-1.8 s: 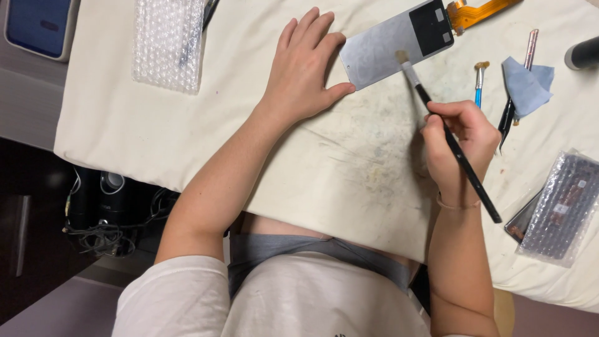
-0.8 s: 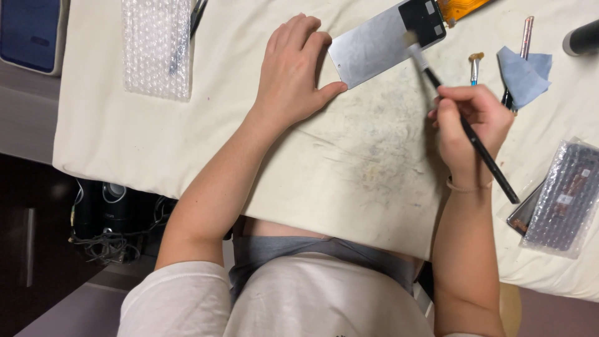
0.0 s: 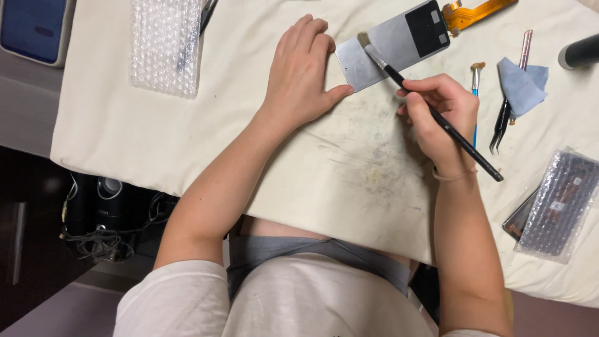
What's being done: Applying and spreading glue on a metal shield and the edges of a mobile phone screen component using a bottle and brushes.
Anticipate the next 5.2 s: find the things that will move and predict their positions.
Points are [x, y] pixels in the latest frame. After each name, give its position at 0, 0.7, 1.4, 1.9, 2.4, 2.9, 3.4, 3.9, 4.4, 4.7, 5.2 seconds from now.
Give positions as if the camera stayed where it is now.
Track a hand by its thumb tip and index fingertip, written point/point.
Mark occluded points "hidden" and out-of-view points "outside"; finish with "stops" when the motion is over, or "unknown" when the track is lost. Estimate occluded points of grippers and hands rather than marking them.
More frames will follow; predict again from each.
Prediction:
phone screen panel with metal back and flex cable: [392, 46] [393, 48] [393, 48] [393, 49] [395, 50] [407, 59] [398, 27] [401, 48] [379, 59] [375, 50] [378, 48]
black-handled brush: [431, 109] [456, 114] [443, 134] [473, 126] [514, 127] [568, 147] [563, 142] stops
blue double-ended brush: [475, 117] [475, 117] [475, 117] [475, 117] [475, 117] [475, 117] [487, 174] [522, 239] [449, 141] [500, 128] [391, 134]
left hand: [353, 93]/[328, 53] [355, 93]/[329, 54] [358, 91]/[331, 51] [356, 96]/[338, 41] [355, 96]/[346, 47] [346, 76]/[362, 51] [335, 47]/[346, 30] [339, 51]/[343, 54] [366, 80]/[327, 30] [355, 69]/[339, 68] [345, 89]/[365, 54]
right hand: [418, 91]/[411, 84] [440, 91]/[427, 89] [416, 105]/[419, 108] [440, 101]/[445, 105] [487, 105]/[498, 99] [567, 156]/[562, 156] [478, 136]/[483, 133] [510, 85]/[504, 74] [406, 53]/[451, 58] [480, 65]/[478, 48] [329, 100]/[328, 96]

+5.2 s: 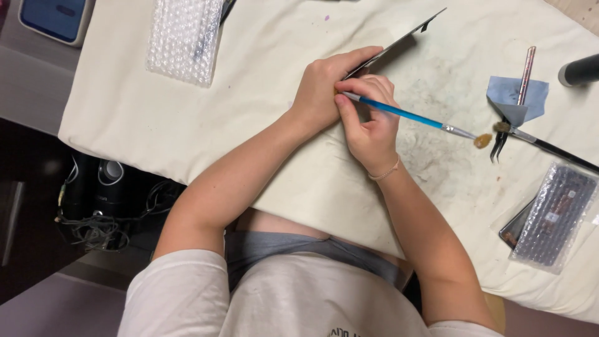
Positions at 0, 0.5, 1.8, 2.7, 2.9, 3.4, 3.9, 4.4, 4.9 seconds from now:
phone screen panel with metal back and flex cable: [391, 47] [396, 59] [393, 58] [399, 56] stops
blue double-ended brush: [410, 116] [540, 56] [521, 43] [469, 77] [415, 108] [405, 122] [406, 118] [439, 104] [472, 83]
left hand: [356, 85]/[378, 52] [358, 81]/[386, 60] [355, 79]/[385, 55] [355, 79]/[393, 50] [348, 85]/[396, 71] [364, 83]/[392, 53] [356, 80]/[391, 51] [358, 77]/[390, 58] [354, 77]/[392, 49]
right hand: [341, 92]/[340, 88] [473, 39]/[461, 37] [456, 38]/[443, 39] [399, 62]/[389, 59] [369, 79]/[358, 75] [346, 88]/[341, 84] [353, 79]/[351, 73] [389, 65]/[383, 59] [420, 49]/[414, 43]

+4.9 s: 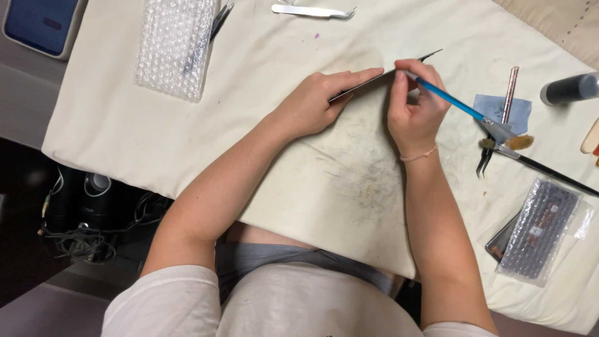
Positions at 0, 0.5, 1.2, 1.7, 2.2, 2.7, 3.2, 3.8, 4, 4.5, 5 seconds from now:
blue double-ended brush: [459, 105] [527, 67] [495, 81] [436, 110] [389, 142] [364, 156] [412, 125] [442, 113] [475, 101] [523, 64] [504, 78]
right hand: [408, 71]/[402, 64] [450, 49]/[442, 48] [423, 60]/[415, 57] [379, 81]/[374, 75] [339, 101]/[333, 97] [335, 103]/[330, 97] [370, 86]/[364, 78] [406, 69]/[401, 65] [427, 61]/[422, 54] [447, 49]/[440, 47] [426, 55]/[418, 54]

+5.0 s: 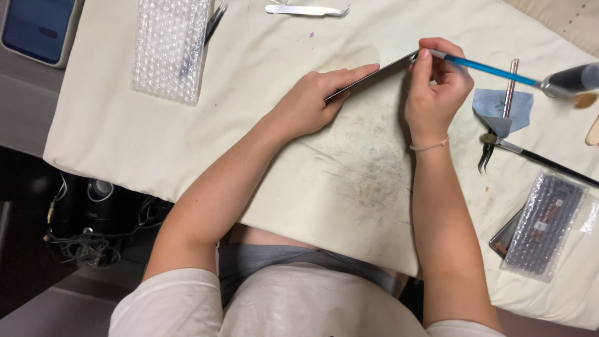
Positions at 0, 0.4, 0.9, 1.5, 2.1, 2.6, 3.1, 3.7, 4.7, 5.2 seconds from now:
blue double-ended brush: [502, 73] [438, 109] [404, 130] [360, 155] [426, 119] [493, 88] [515, 61] [519, 74] [387, 141] [361, 154]
right hand: [422, 51]/[415, 51] [384, 73]/[379, 67] [356, 91]/[351, 83] [332, 102]/[323, 99] [376, 80]/[369, 74] [435, 49]/[429, 41] [443, 44]/[435, 41] [439, 46]/[433, 46] [341, 98]/[334, 90] [334, 99]/[325, 96]

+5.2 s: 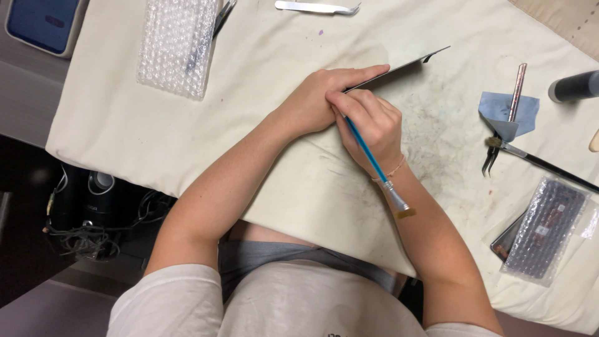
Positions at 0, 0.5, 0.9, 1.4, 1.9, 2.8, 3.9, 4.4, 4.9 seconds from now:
blue double-ended brush: [368, 154] [439, 119] [501, 91] [524, 69] [500, 86] [410, 123] [396, 134] [470, 99] [517, 85]
left hand: [350, 99]/[386, 71] [353, 91]/[385, 66] [349, 89]/[386, 66] [352, 89]/[387, 67] [356, 89]/[392, 67] [357, 94]/[389, 74] [353, 96]/[389, 70] [355, 88]/[390, 66] [357, 88]/[362, 75]
right hand: [342, 97]/[333, 94] [401, 70]/[394, 63] [450, 49]/[442, 40] [453, 48]/[444, 44] [440, 53]/[434, 44] [363, 90]/[356, 83] [356, 95]/[349, 87] [416, 65]/[408, 56] [456, 47]/[447, 40]

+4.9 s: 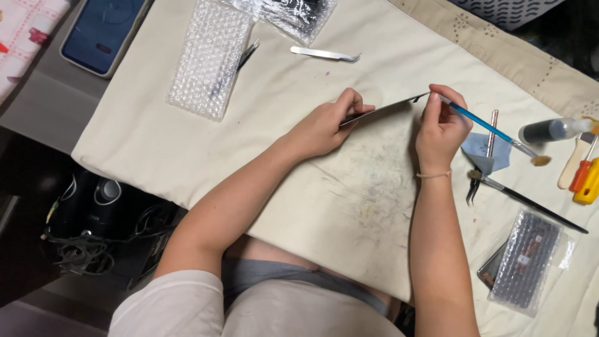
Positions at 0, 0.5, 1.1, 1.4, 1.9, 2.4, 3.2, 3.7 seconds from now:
phone screen panel with metal back and flex cable: [384, 109] [386, 114] [422, 112] [418, 128] [418, 124] [426, 119] [420, 122] [426, 121]
blue double-ended brush: [488, 127] [485, 140] [557, 138] [563, 139] [533, 151] [479, 199] [520, 172] [559, 132]
left hand: [356, 121]/[361, 111] [367, 115]/[378, 112] [411, 118]/[444, 95] [407, 122]/[446, 107] [409, 122]/[445, 104] [405, 123]/[447, 100] [409, 121]/[444, 103] [392, 131]/[447, 105]
right hand: [437, 94]/[430, 88] [430, 100]/[427, 94] [479, 104]/[476, 101] [465, 111]/[460, 107] [435, 121]/[431, 120] [412, 132]/[411, 124] [443, 117]/[439, 111] [474, 106]/[463, 106]

